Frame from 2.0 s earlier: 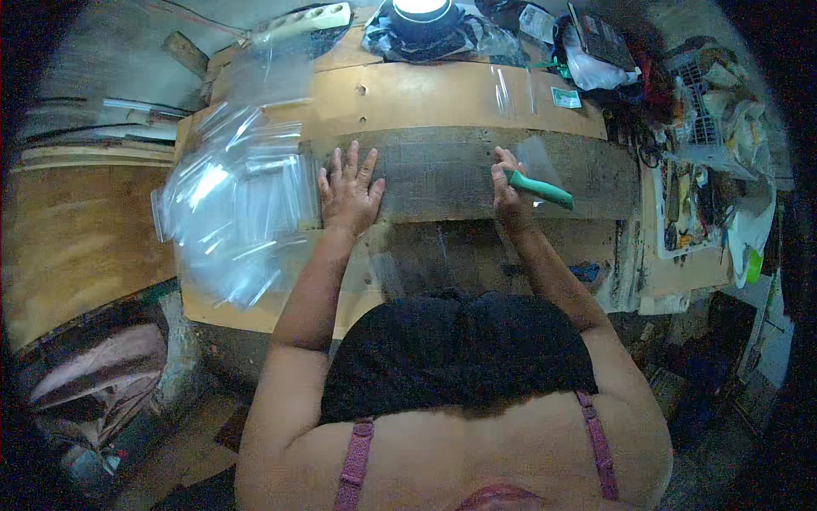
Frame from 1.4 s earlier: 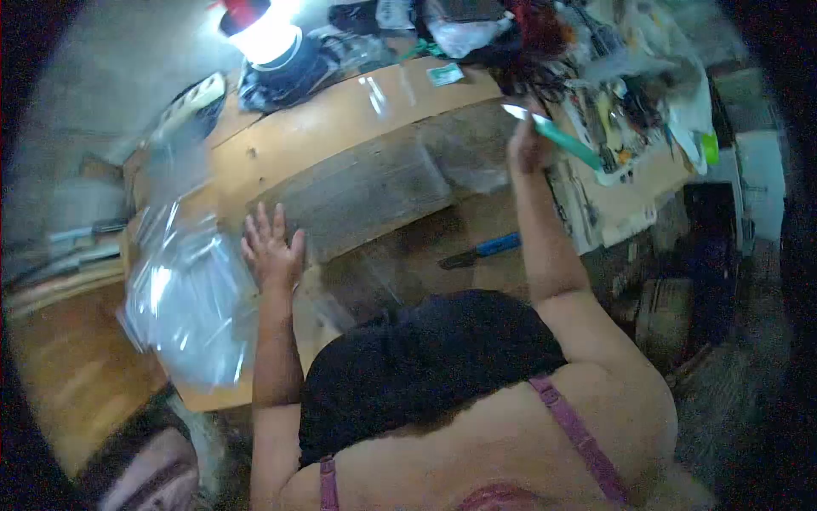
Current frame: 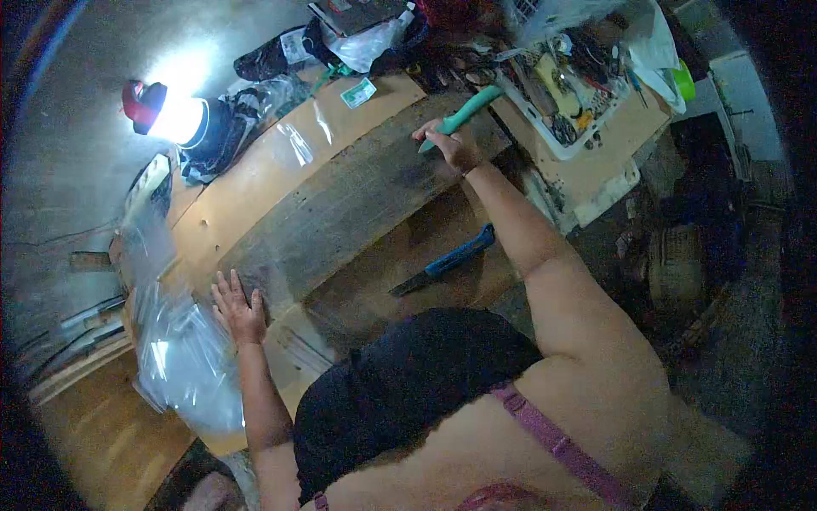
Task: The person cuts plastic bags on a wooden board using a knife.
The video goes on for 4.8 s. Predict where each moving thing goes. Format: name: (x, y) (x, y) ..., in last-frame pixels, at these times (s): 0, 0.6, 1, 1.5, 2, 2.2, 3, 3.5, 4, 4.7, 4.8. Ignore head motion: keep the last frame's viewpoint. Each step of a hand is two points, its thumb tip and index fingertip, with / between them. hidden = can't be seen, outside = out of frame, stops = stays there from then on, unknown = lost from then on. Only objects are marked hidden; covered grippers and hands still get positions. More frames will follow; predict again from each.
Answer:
green-handled knife: (458, 120) (451, 120) (405, 146) (393, 161) (462, 113) (458, 114) (453, 161) (306, 298) (258, 326) (249, 301) (250, 301)
long clear plastic bag strip: (338, 220) (323, 231) (307, 236) (321, 226) (338, 214) (339, 214) (308, 253) (225, 327) (233, 316) (233, 308) (233, 308)
left hand: (256, 292)/(233, 269) (271, 295)/(232, 270) (272, 295)/(233, 269) unknown
right hand: (426, 134)/(422, 136) (421, 126)/(413, 131) (362, 172)/(359, 165) (358, 166)/(349, 160) (429, 130)/(418, 130) (424, 135)/(419, 135) (409, 165)/(399, 163) (301, 294)/(292, 282) (277, 309)/(276, 303) (275, 296)/(277, 292) (276, 295)/(278, 292)

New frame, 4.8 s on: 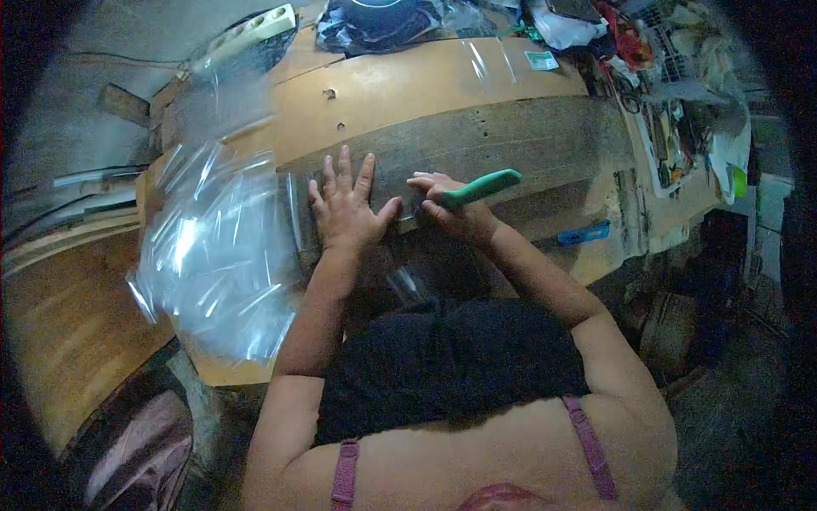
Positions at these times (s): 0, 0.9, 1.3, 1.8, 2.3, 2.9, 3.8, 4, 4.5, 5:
green-handled knife: (471, 192) (488, 164) (475, 163) (637, 213) (632, 209) (622, 210) stops
blue utility knife: (576, 236) (576, 236) (576, 236) (576, 236) (576, 236) (576, 236) (516, 235) (467, 202) (452, 210) (455, 206)
long clear plastic bag strip: (351, 202) (372, 198) (375, 198) (394, 193) (390, 202) (394, 189) (376, 202) (374, 200) hidden hidden
right hand: (428, 204)/(431, 202) (443, 166)/(441, 156) (440, 162)/(442, 161) (618, 231)/(625, 238) (621, 229)/(631, 215) (622, 227)/(623, 213) (527, 252)/(518, 216) (477, 215)/(472, 186) (460, 221)/(459, 203) (461, 222)/(464, 195)

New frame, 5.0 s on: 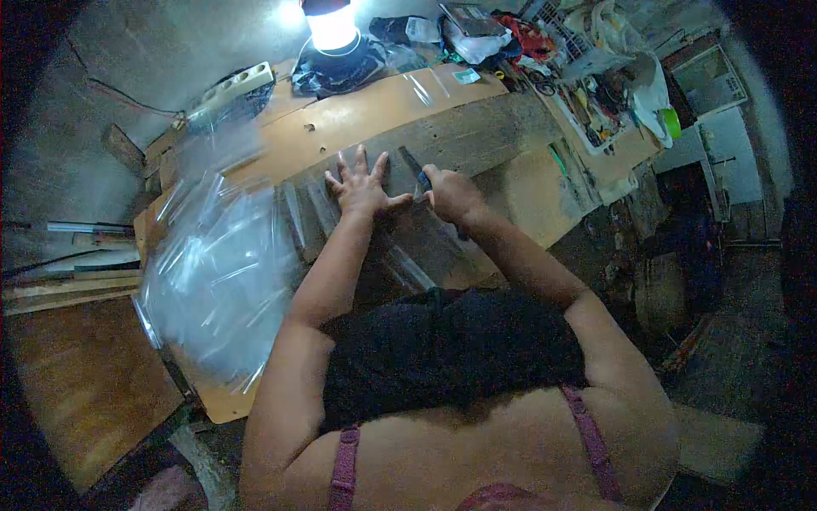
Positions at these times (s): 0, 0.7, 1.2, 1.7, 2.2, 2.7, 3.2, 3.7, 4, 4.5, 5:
blue utility knife: (425, 180) (419, 178) (412, 177) (416, 180) (419, 187) (421, 192) (420, 195) (424, 202) (426, 205) (439, 219) (506, 191)
right hand: (433, 192)/(430, 173) (418, 188)/(427, 182) (412, 192)/(421, 180) (417, 194)/(425, 185) (423, 197)/(426, 192) (432, 207)/(432, 202) (431, 212)/(431, 207) (433, 219)/(434, 215) (436, 221)/(437, 218) (447, 230)/(449, 227) (511, 194)/(516, 179)

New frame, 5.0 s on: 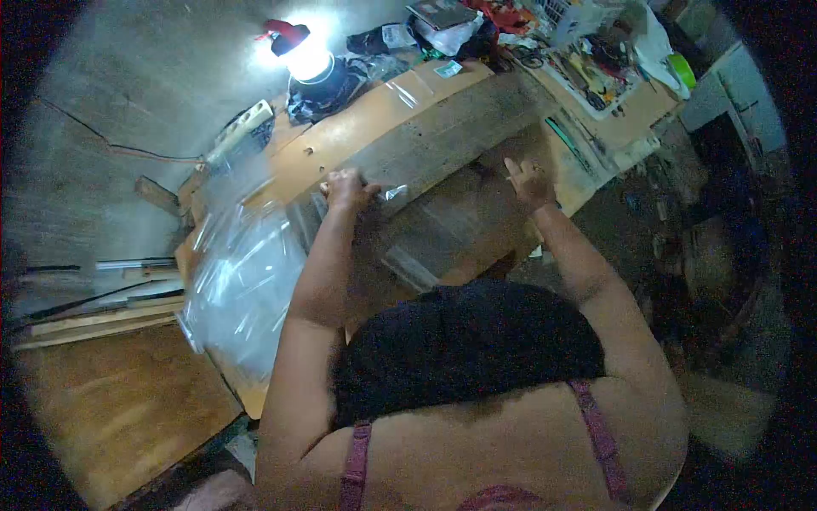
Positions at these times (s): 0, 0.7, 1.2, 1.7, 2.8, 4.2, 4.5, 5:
blue utility knife: (508, 175) hidden hidden (549, 170) hidden hidden hidden hidden
long clear plastic bag strip: (345, 204) (424, 204) (451, 196) (472, 221) (455, 173) (437, 197) (432, 197) (423, 190)
left hand: (376, 189)/(358, 176) (430, 178)/(406, 185) (458, 176)/(440, 184) (470, 209)/(455, 216) (430, 152)/(436, 152) (419, 168)/(419, 173) (410, 170)/(410, 178) (401, 171)/(402, 181)
right hand: (508, 177)/(512, 161) (434, 149)/(435, 142) (462, 151)/(446, 154) (475, 112)/(477, 124) (473, 136)/(466, 138) (441, 151)/(442, 155) stops

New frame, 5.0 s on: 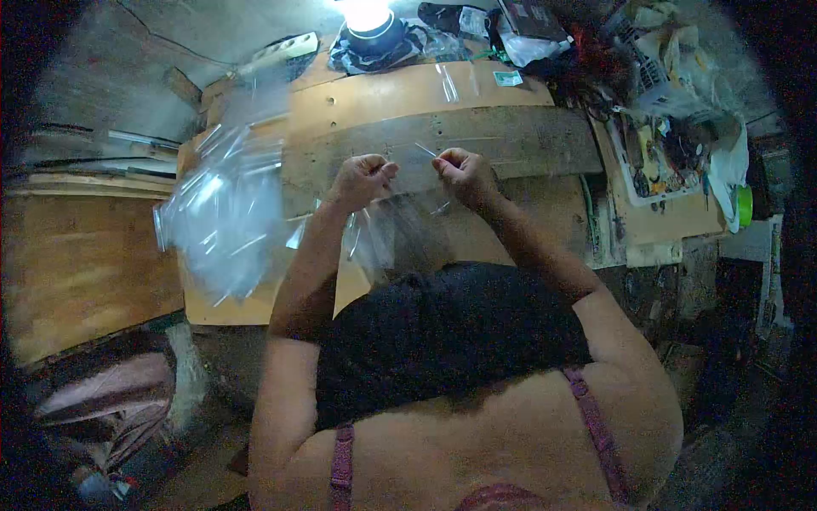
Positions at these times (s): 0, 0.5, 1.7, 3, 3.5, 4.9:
blue utility knife: hidden hidden hidden (510, 208) (472, 227) (450, 188)
long clear plastic bag strip: (406, 194) (407, 199) (401, 180) (396, 195) (393, 191) (392, 184)
left hand: (394, 166)/(392, 176) (383, 161)/(398, 177) (399, 155)/(386, 157) (423, 184)/(424, 149) stops
right hand: (436, 161)/(437, 167) (440, 162)/(439, 170) (425, 153)/(428, 151) (505, 218)/(515, 188) (478, 237)/(475, 223) (459, 211)/(457, 191)

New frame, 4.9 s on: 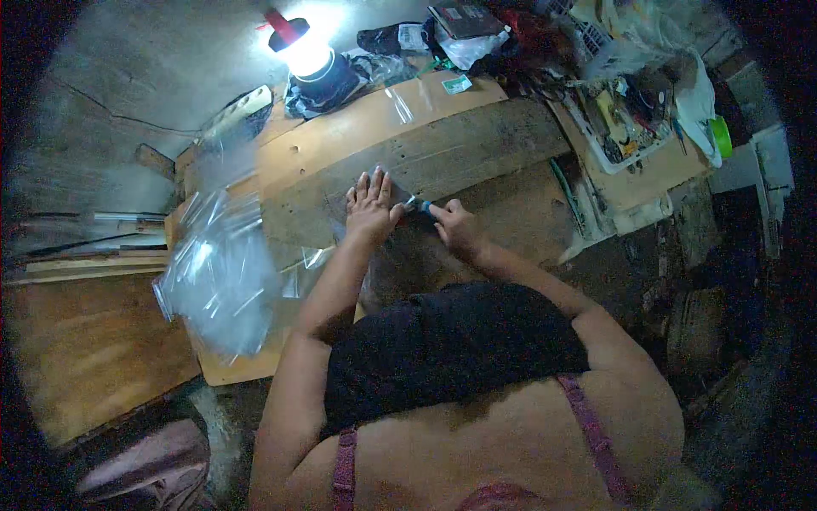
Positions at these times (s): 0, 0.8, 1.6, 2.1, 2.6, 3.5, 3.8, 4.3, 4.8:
blue utility knife: (425, 207) (404, 143) (424, 170) (502, 215) (377, 183) (329, 227) (344, 135) (437, 79) (419, 150)
long clear plastic bag strip: (368, 217) (363, 204) (353, 230) (363, 205) (333, 259) (353, 271) (352, 222) (370, 192) (374, 197)
small clear plastic bag piece: hidden (404, 165) (355, 124) stops
left hand: (400, 207)/(385, 174) (360, 218)/(331, 201) (319, 232)/(384, 229) (274, 180)/(304, 143) (318, 275)/(310, 259) (325, 256)/(321, 253) (338, 246)/(336, 242) (320, 235)/(324, 236) (336, 202)/(328, 200)
right hand: (436, 228)/(430, 208) (403, 158)/(410, 152) (404, 179)/(405, 163) (506, 224)/(502, 219) (350, 238)/(356, 206) (361, 238)/(357, 207) (350, 170)/(363, 138) (423, 112)/(435, 105) (430, 162)/(431, 159)

